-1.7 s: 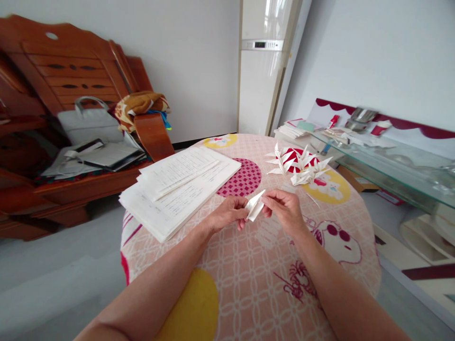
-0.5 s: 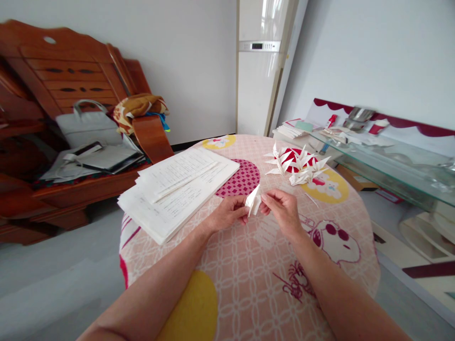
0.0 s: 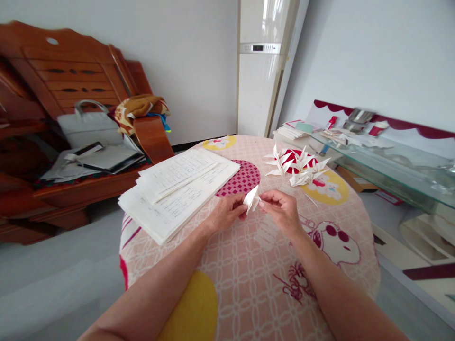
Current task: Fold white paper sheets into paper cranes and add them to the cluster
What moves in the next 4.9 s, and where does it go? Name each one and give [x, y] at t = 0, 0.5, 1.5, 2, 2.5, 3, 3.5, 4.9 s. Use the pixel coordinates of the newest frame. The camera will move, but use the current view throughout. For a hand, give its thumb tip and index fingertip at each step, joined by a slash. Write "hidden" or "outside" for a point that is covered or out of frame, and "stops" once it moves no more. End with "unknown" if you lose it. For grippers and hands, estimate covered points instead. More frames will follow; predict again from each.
left hand: [249, 207]/[248, 212] [247, 206]/[245, 212] [256, 214]/[250, 218] [253, 213]/[249, 216] [247, 211]/[243, 217] [247, 212]/[244, 217] [245, 211]/[244, 217] [259, 212]/[256, 215]
right hand: [259, 202]/[260, 200] [264, 199]/[262, 202] [268, 199]/[263, 201] [269, 196]/[264, 199] [270, 198]/[267, 204] [266, 201]/[263, 208] [266, 198]/[264, 207] [267, 194]/[264, 197]

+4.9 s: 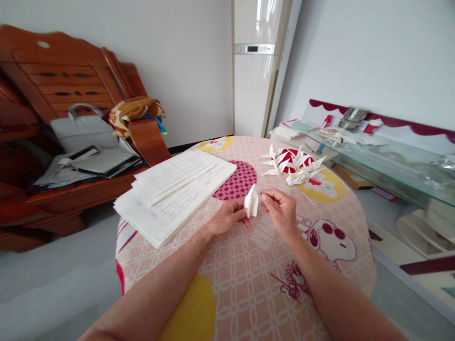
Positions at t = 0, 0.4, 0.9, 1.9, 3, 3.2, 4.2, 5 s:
left hand: [255, 213]/[252, 215] [256, 219]/[255, 221] [252, 209]/[248, 207] [246, 198]/[248, 203] [244, 201]/[243, 199] [246, 201]/[242, 204] [245, 201]/[246, 204] [248, 203]/[244, 211]
right hand: [263, 195]/[260, 198] [261, 196]/[259, 207] [254, 204]/[253, 210] [256, 203]/[252, 212] [257, 203]/[249, 203] [256, 203]/[248, 203] [259, 198]/[254, 196] [254, 204]/[252, 211]

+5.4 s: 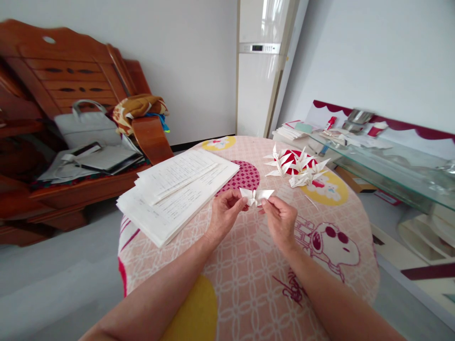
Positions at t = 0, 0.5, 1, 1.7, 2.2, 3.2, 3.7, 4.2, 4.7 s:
left hand: [249, 199]/[245, 203] [249, 204]/[249, 207] [248, 201]/[249, 201] [250, 201]/[250, 202] [249, 200]/[249, 201] [251, 198]/[251, 200] [253, 200]/[254, 205] [257, 203]/[256, 210] [255, 201]/[255, 205]

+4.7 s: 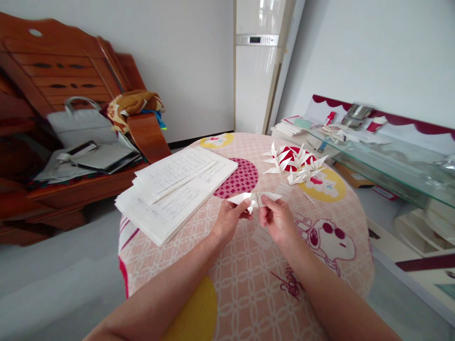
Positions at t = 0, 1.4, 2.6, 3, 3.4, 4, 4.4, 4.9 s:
white paper crane: [255, 201] [258, 215] [256, 198] [256, 197] [256, 198] [257, 202] stops
left hand: [253, 200]/[253, 203] [252, 206]/[252, 214] [250, 197]/[249, 201] stops
right hand: [262, 196]/[265, 209] [264, 203]/[268, 219] [264, 194]/[261, 203] [264, 193]/[261, 201] [265, 194]/[264, 203] [266, 198]/[268, 207] stops

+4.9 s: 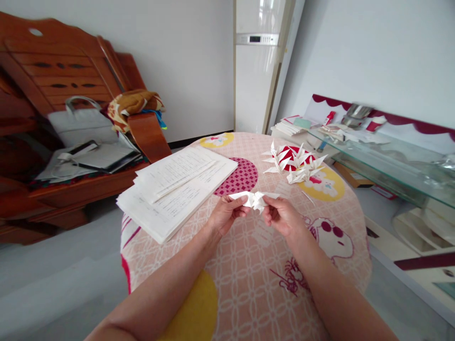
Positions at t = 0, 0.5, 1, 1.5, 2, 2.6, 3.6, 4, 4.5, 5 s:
white paper crane: [256, 201] [256, 195] [257, 194] [257, 194] [257, 197] [254, 195] [254, 195] [247, 196] stops
left hand: [251, 198]/[250, 202] [249, 196]/[248, 199] [250, 196]/[250, 197] [249, 195]/[249, 198] [248, 195]/[249, 197] [239, 195]/[245, 197] [242, 210]/[252, 197] [242, 206]/[245, 207] stops
right hand: [263, 197]/[264, 206] [265, 192]/[265, 204] [266, 192]/[265, 200] [267, 192]/[265, 199] [266, 193]/[269, 203] [266, 192]/[263, 199] [265, 199]/[258, 190] [256, 201]/[250, 195] [254, 204]/[248, 203] [254, 202]/[249, 202]

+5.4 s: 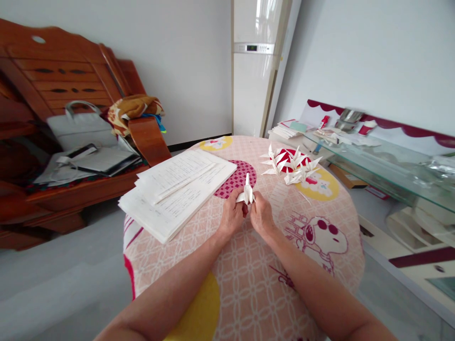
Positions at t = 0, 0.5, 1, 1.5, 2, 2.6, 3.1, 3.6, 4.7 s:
white paper crane: [247, 193] [248, 192] [254, 196] [253, 198] [253, 209] [251, 208] [271, 189] [307, 185] [323, 177]
left hand: [243, 202]/[250, 198] [243, 199]/[248, 202] [245, 204]/[245, 189] [236, 210]/[246, 195] [241, 202]/[244, 202] [232, 197]/[237, 194] [233, 198]/[236, 195] [234, 198]/[237, 196] [235, 200]/[238, 199]
right hand: [254, 202]/[248, 202] [253, 201]/[247, 201] [257, 200]/[257, 185] [262, 213]/[259, 187] [265, 199]/[261, 192] [256, 214]/[257, 216] [279, 191]/[278, 196] [314, 186]/[311, 185] [329, 178]/[328, 177]

